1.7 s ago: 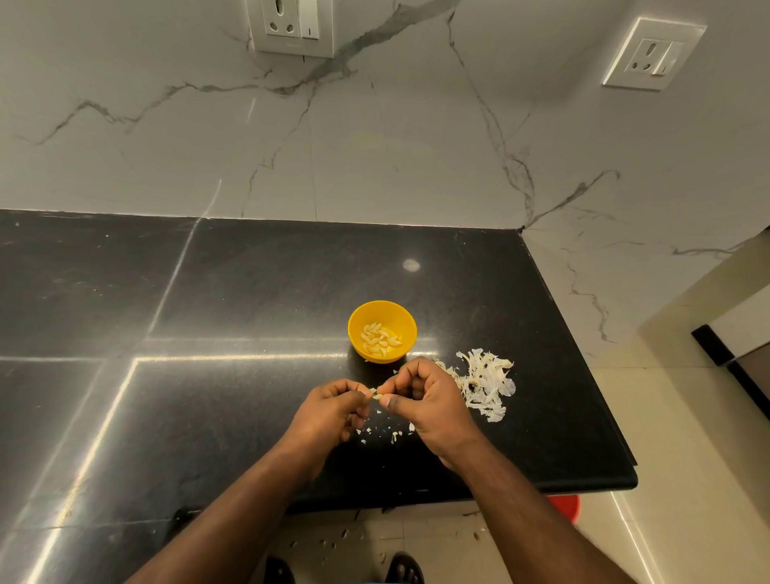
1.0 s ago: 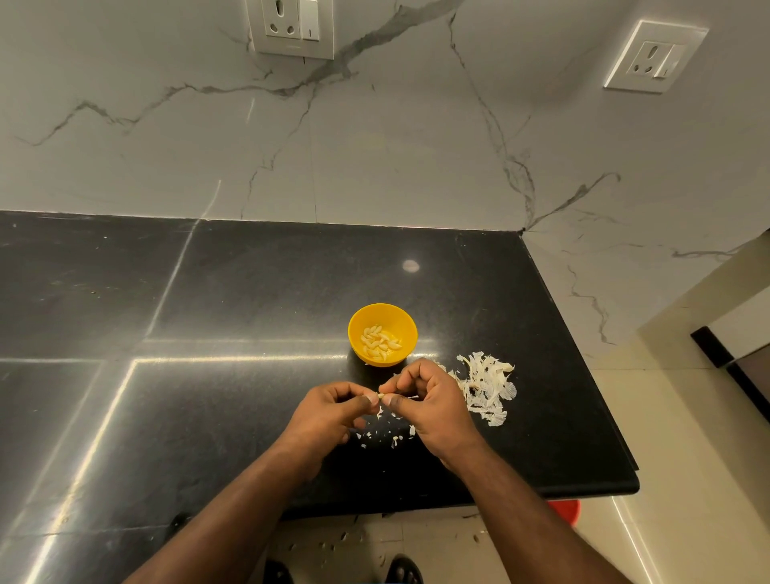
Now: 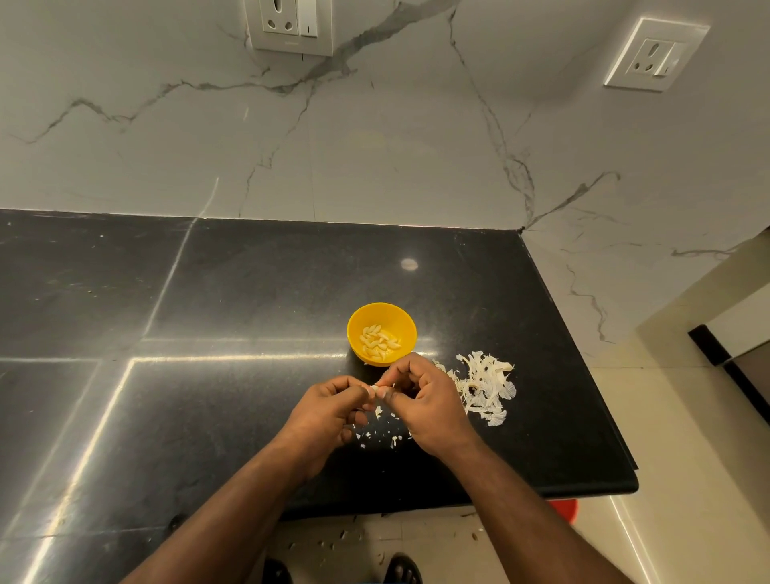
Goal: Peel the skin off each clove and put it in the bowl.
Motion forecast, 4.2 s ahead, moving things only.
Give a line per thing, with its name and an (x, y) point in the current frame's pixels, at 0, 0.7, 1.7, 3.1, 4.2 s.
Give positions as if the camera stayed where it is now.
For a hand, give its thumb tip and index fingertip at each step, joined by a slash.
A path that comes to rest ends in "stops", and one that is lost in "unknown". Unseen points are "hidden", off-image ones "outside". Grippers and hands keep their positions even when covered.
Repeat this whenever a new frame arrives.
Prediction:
left hand: (369, 397)/(377, 400) (375, 395)/(376, 394) (365, 393)/(373, 395) (366, 385)/(369, 383) (366, 391)/(365, 398)

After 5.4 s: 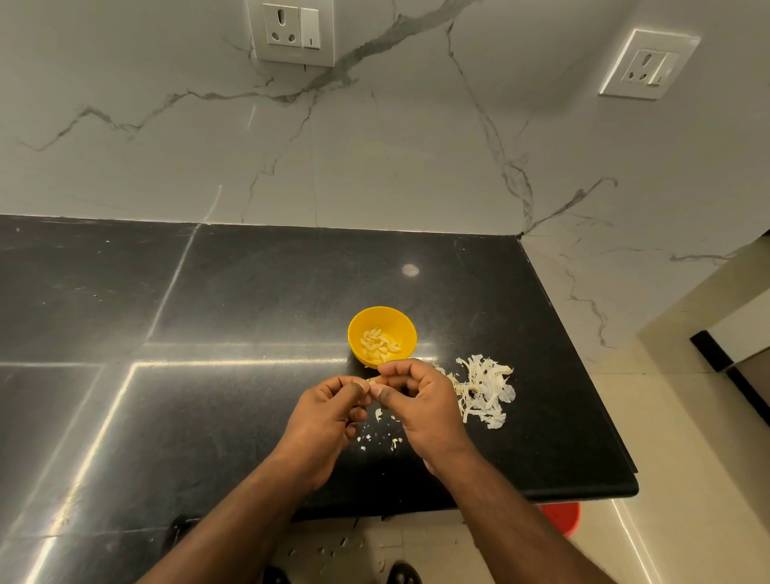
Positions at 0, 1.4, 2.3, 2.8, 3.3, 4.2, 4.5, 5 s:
garlic clove: (371, 383) (376, 392) (366, 392) (391, 342) hidden hidden hidden hidden
garlic clove: hidden hidden hidden hidden (320, 413) (379, 398) (388, 398) (392, 394)
left hand: (365, 385)/(374, 389) (374, 391)/(377, 395) (368, 392)/(371, 397) (318, 390)/(320, 394) (307, 406)/(312, 395) (376, 396)/(375, 403) (377, 402)/(389, 406) (387, 394)/(389, 399)
right hand: (371, 389)/(379, 370) (380, 391)/(372, 389) (371, 390)/(367, 387) (394, 341)/(393, 338) (323, 405)/(328, 406) (377, 395)/(384, 385) (397, 398)/(391, 397) (396, 397)/(405, 383)

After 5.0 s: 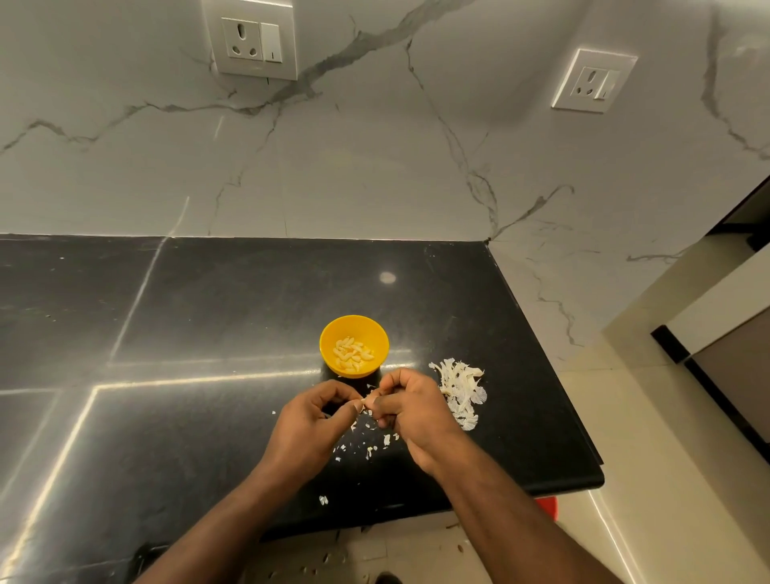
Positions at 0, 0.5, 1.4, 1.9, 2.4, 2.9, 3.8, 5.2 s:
left hand: (359, 403)/(361, 408) (348, 409)/(358, 409) (349, 402)/(354, 412) (346, 403)/(354, 409) (349, 406)/(356, 414) (351, 397)/(355, 411) (349, 397)/(353, 405) (344, 413)/(352, 418)
right hand: (368, 405)/(377, 391) (373, 401)/(370, 396) (366, 406)/(373, 393) (354, 404)/(360, 387) (356, 406)/(366, 391) (360, 399)/(371, 388) (357, 400)/(367, 389) (365, 399)/(377, 386)

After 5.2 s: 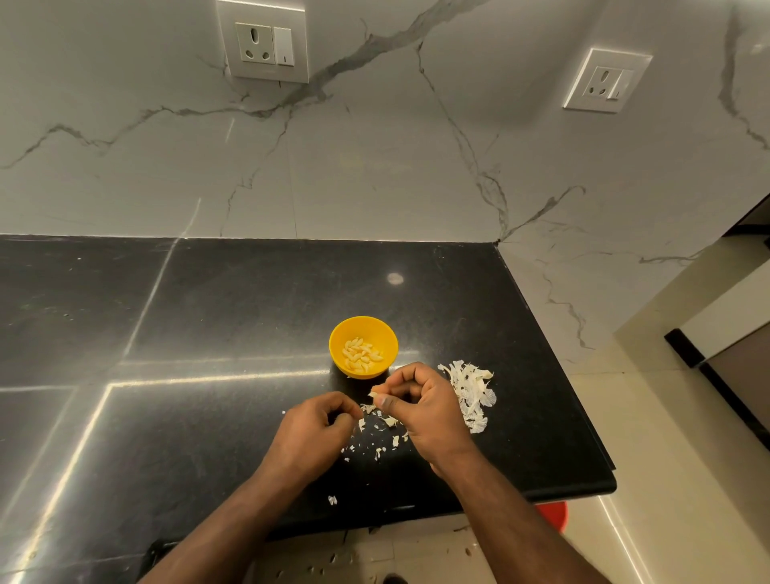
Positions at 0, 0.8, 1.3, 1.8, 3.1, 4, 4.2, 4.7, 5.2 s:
garlic clove: (372, 395) (366, 403) (375, 404) (368, 399) (371, 401) (353, 350) (352, 356) hidden hidden
pile of garlic skins: (468, 394) (468, 394) (468, 394) (468, 394) (468, 394) (468, 394) (468, 394) (468, 394) (428, 403)
left hand: (353, 413)/(361, 418) (360, 402)/(365, 408) (370, 406)/(372, 410) (361, 398)/(366, 407) (363, 399)/(366, 400) (351, 349)/(352, 357) (351, 360)/(356, 353) (354, 357)/(361, 350) (330, 420)/(319, 402)
right hand: (374, 400)/(386, 387) (370, 405)/(380, 393) (379, 413)/(389, 394) (377, 402)/(392, 393) (378, 396)/(373, 398) (407, 417)/(389, 410) (408, 413)/(397, 411) (429, 411)/(413, 410) (456, 382)/(464, 357)

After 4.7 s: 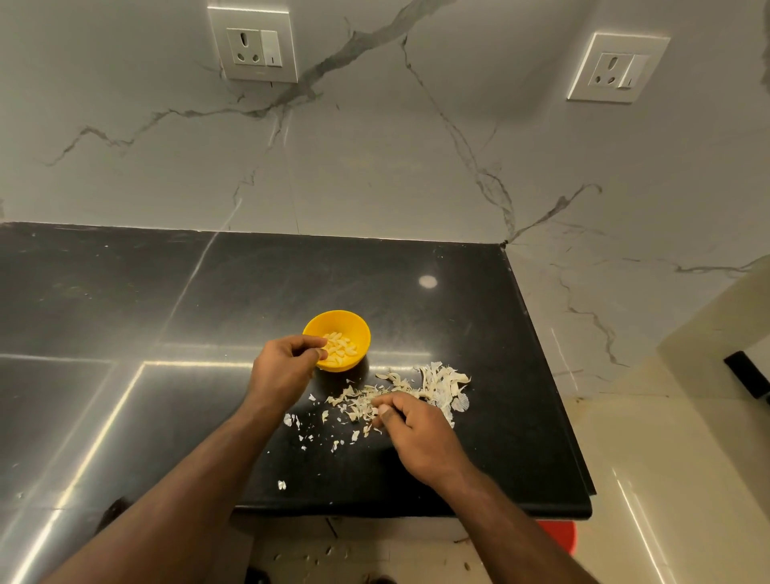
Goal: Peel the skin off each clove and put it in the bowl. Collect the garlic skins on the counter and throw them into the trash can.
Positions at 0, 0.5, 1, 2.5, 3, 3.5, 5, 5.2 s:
pile of garlic skins: (431, 390) (396, 403) (363, 418) (327, 425) (319, 425) (306, 416) (282, 409) (282, 408)
left hand: (320, 349)/(327, 342) (288, 408)/(282, 390) (332, 400)/(327, 381) (316, 408)/(308, 372) (318, 456)/(304, 411) (283, 442)/(295, 418) (287, 377)/(308, 370) (291, 376)/(311, 368)
right hand: (382, 409)/(368, 405) (423, 383)/(440, 359) (379, 388)/(388, 362) (363, 384)/(364, 364) (326, 407)/(335, 386) (314, 444)/(307, 413) (301, 416)/(268, 392) (301, 415)/(259, 383)

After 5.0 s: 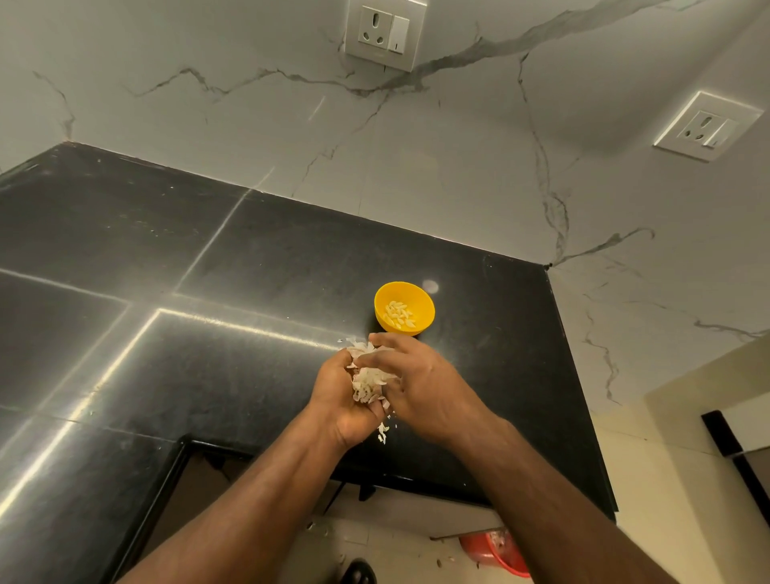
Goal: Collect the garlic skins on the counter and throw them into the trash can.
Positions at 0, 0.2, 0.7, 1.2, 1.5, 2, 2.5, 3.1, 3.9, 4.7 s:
pile of garlic skins: (368, 378) (368, 377) (361, 373) (355, 375) (321, 370) (289, 381) (279, 393) (253, 405) (285, 428) (330, 540)
small garlic skin scraps: hidden hidden (386, 399) (386, 399) (386, 399) (365, 380) (356, 389) (343, 387) (325, 384) (319, 415)
left hand: (365, 349)/(392, 347) (369, 349)/(393, 346) (364, 348)/(379, 345) (357, 350)/(375, 346) (318, 347)/(340, 340) (286, 359)/(309, 350) (274, 370)/(299, 359) (247, 379)/(270, 368) (281, 402)/(307, 395) (331, 511)/(347, 510)
right hand: (386, 388)/(357, 360) (385, 386)/(352, 349) (393, 364)/(370, 349) (398, 350)/(381, 336) (438, 407)/(453, 391) (388, 364)/(399, 343) (336, 345)/(340, 317) (288, 392)/(272, 373) (347, 387)/(357, 364) (342, 393)/(321, 384)

